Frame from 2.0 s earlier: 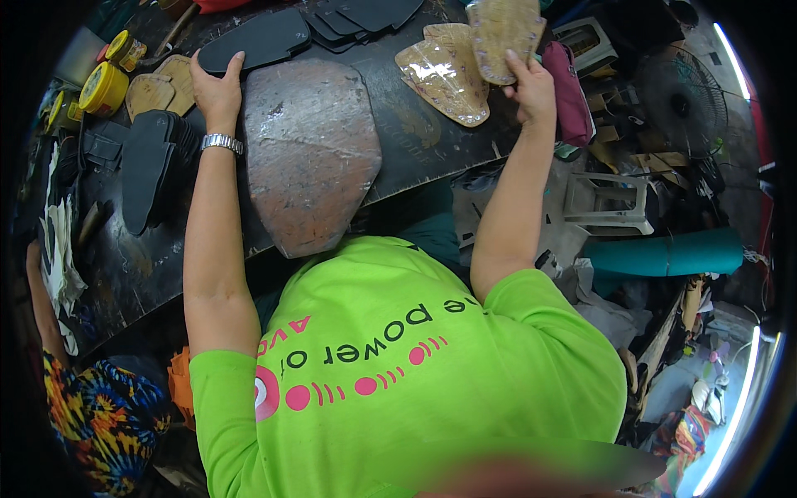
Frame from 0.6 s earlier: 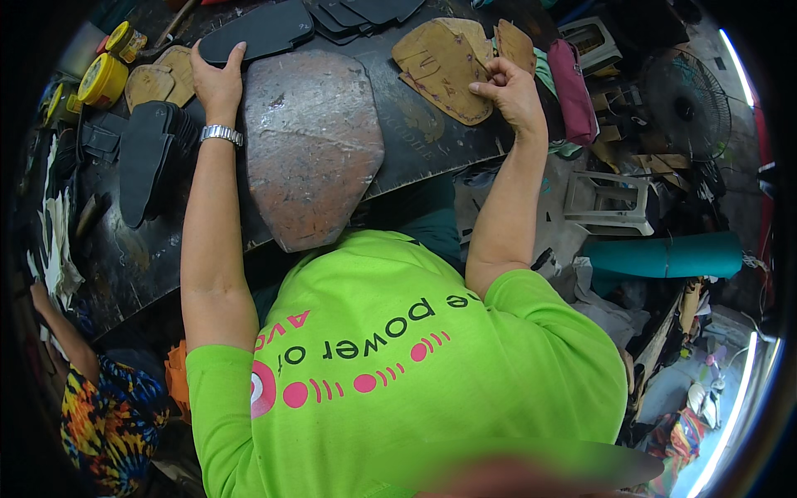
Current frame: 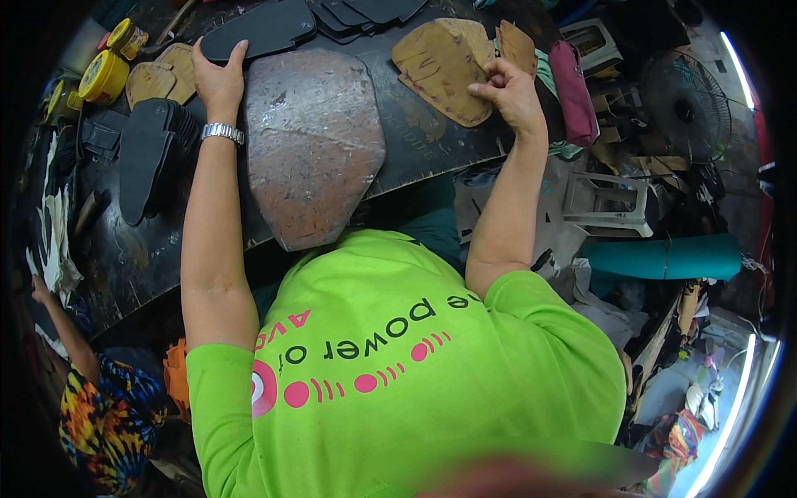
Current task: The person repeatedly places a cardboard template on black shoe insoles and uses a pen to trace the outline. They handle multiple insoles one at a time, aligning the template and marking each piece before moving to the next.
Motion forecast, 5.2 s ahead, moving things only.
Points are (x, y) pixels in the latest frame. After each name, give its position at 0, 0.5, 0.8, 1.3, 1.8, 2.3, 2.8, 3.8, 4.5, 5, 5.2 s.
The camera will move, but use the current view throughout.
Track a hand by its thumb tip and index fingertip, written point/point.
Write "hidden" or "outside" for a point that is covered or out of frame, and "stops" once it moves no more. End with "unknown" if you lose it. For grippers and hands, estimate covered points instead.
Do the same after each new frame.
taped cardboard insole template: (470, 41) (460, 54) (461, 56) (455, 49) (455, 49) (459, 37) (466, 37) (377, 116) (374, 121) (350, 103) (301, 127)
tan cardboard insole template: (442, 72) (414, 105) stops
stack of black insoles: (258, 31) (258, 30) (259, 29) (259, 30) (262, 32) (262, 32) (243, 21) (244, 44) (244, 47) (243, 63) (243, 63)
left hand: (245, 41)/(202, 40) (246, 41)/(203, 40) (245, 41)/(203, 39) (245, 41)/(203, 39) (241, 41)/(206, 37) (247, 43)/(206, 41) (212, 26)/(195, 25) (249, 66)/(243, 57) (245, 59)/(239, 52) (303, 204)/(287, 172) (299, 201)/(280, 170)
right hand: (466, 90)/(474, 79) (469, 75)/(495, 72) (467, 78)/(489, 71) (470, 71)/(482, 62) (474, 67)/(486, 60) (470, 62)/(486, 51) (500, 54)/(502, 48) (398, 66)/(395, 61) (406, 79)/(404, 59) (384, 64)/(378, 42) (330, 78)/(324, 55)

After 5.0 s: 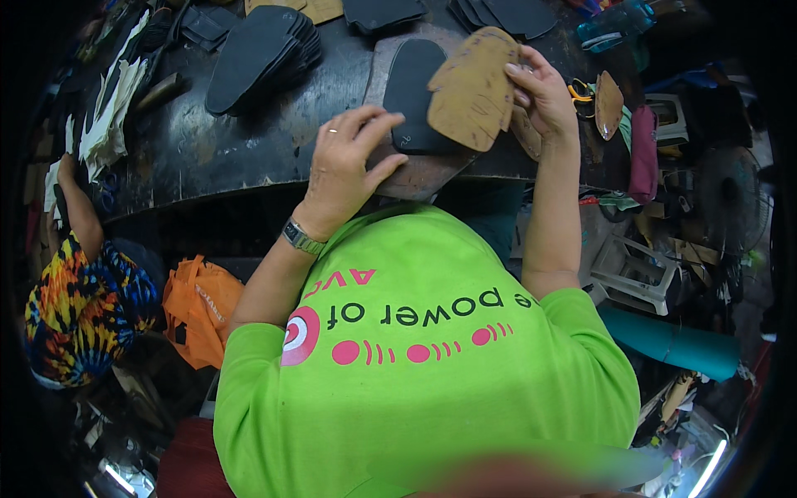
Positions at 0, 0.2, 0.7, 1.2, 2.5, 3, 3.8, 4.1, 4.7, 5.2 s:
taped cardboard insole template: (473, 88) (431, 88) (425, 94) stops
single black insole: (415, 97) (400, 92) (423, 150) (425, 152) hidden hidden hidden hidden hidden hidden
left hand: (400, 158)/(400, 123) (396, 155)/(392, 119) (396, 152)/(397, 132) (396, 152)/(396, 138) (394, 156)/(403, 128) (389, 151)/(403, 123) (387, 137)/(414, 92) (385, 125)/(412, 94) (397, 138)/(414, 89) (396, 142)/(422, 78)
right hand: (507, 69)/(506, 48) (456, 61)/(454, 40) (440, 68)/(437, 45) (445, 83)/(449, 52) (443, 140)/(446, 73) (448, 121)/(451, 65) (446, 134)/(440, 72) (447, 135)/(440, 76) (446, 140)/(446, 80) (445, 142)/(444, 72)

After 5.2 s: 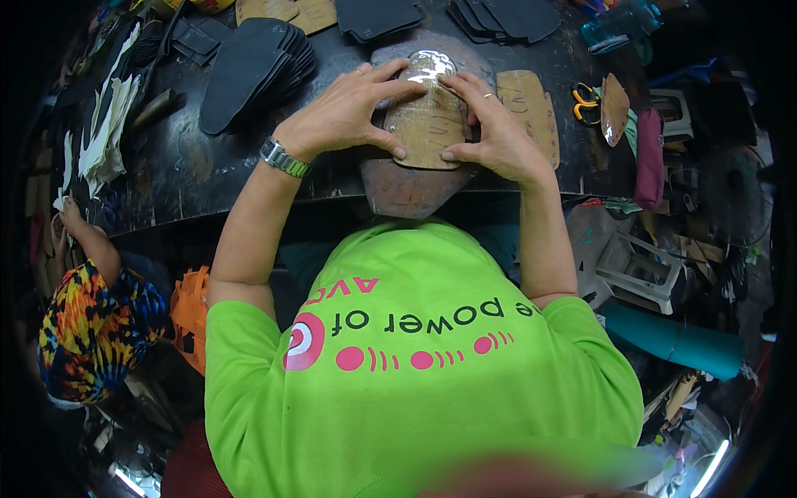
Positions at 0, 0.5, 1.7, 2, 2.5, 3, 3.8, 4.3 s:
thin dark pen: hidden hidden (474, 61) (482, 74) (508, 73) hidden hidden hidden
left hand: (396, 156)/(422, 88) (398, 152)/(424, 86) (400, 154)/(408, 84) (400, 161)/(406, 84) (400, 157)/(420, 107) (390, 153)/(418, 109) (384, 137)/(402, 99) (381, 137)/(403, 102)
right hand: (446, 155)/(444, 82) (460, 113)/(454, 83) (463, 65)/(459, 61) (472, 75)/(468, 69) (488, 79)/(480, 72) (452, 151)/(454, 127) (450, 150)/(452, 105) (454, 151)/(456, 90)

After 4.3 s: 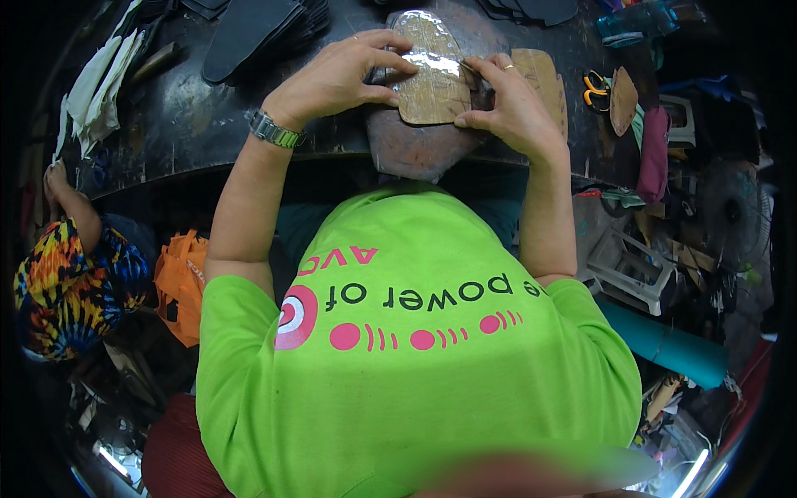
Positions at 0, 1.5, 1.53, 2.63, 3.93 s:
thin dark pen: hidden hidden hidden (518, 57) (490, 46)
left hand: (389, 98)/(415, 65) (406, 126)/(421, 78) (406, 126)/(422, 77) (416, 108)/(431, 51) (414, 113)/(446, 57)
right hand: (463, 119)/(469, 60) (462, 122)/(467, 63) (461, 122)/(466, 63) (514, 51)/(496, 47) (480, 44)/(481, 45)

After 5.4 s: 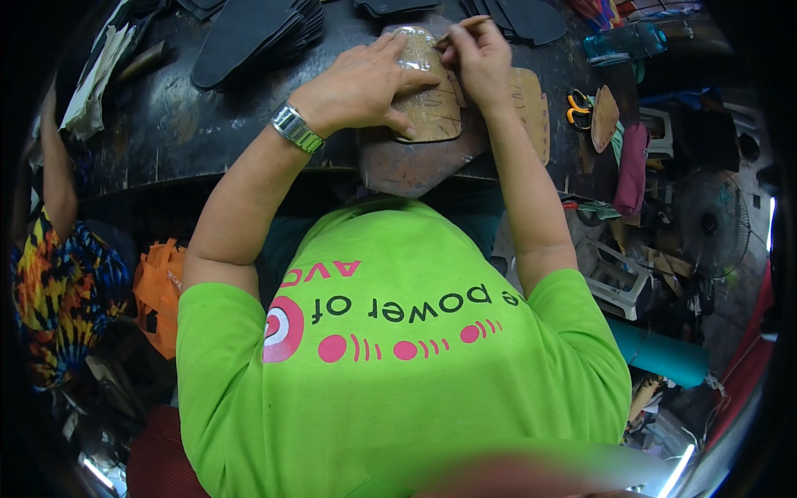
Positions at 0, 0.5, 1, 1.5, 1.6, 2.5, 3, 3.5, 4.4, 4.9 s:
thin dark pen: (461, 30) (452, 24) (463, 21) (442, 19) (422, 15) (433, 17) (427, 19) (422, 22) stops
right hand: (451, 27)/(452, 27) (433, 24)/(437, 22) (449, 14)/(449, 16) (430, 15)/(432, 17) (419, 19)/(421, 22) (423, 14)/(421, 18) (408, 21)/(407, 23) stops

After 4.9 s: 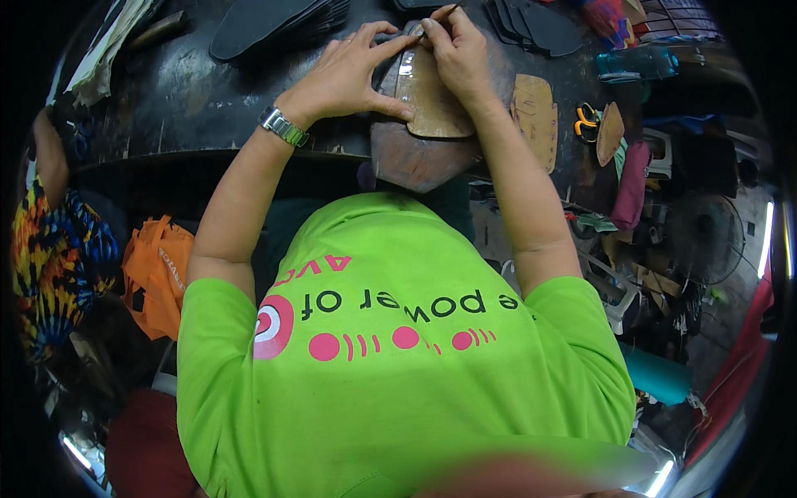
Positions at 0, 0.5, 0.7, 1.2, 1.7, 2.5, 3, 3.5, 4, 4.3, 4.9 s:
taped cardboard insole template: (432, 82) (431, 87) (432, 85) (430, 86) (433, 88) (437, 66) (473, 96) (430, 102) (433, 97) (429, 85) (515, 53)
thin dark pen: (440, 20) (445, 28) (450, 33) (440, 38) (441, 43) (427, 87) hidden hidden hidden (466, 49) (557, 62)
left hand: (402, 115)/(413, 38) (403, 116)/(412, 37) (403, 117)/(413, 39) (405, 125)/(407, 39) (405, 124)/(412, 38) (402, 119)/(414, 38) (401, 119)/(411, 33) (405, 123)/(410, 33) (409, 122)/(416, 39) (415, 133)/(420, 49) (390, 97)/(401, 44)
right hand: (427, 22)/(427, 24) (431, 32)/(429, 30) (436, 33)/(434, 32) (420, 50)/(418, 41) (423, 54)/(419, 51) (411, 101)/(413, 93) (401, 93)/(401, 88) (452, 46)/(449, 39) (452, 62)/(478, 60) (446, 70)/(468, 59) (539, 53)/(541, 51)

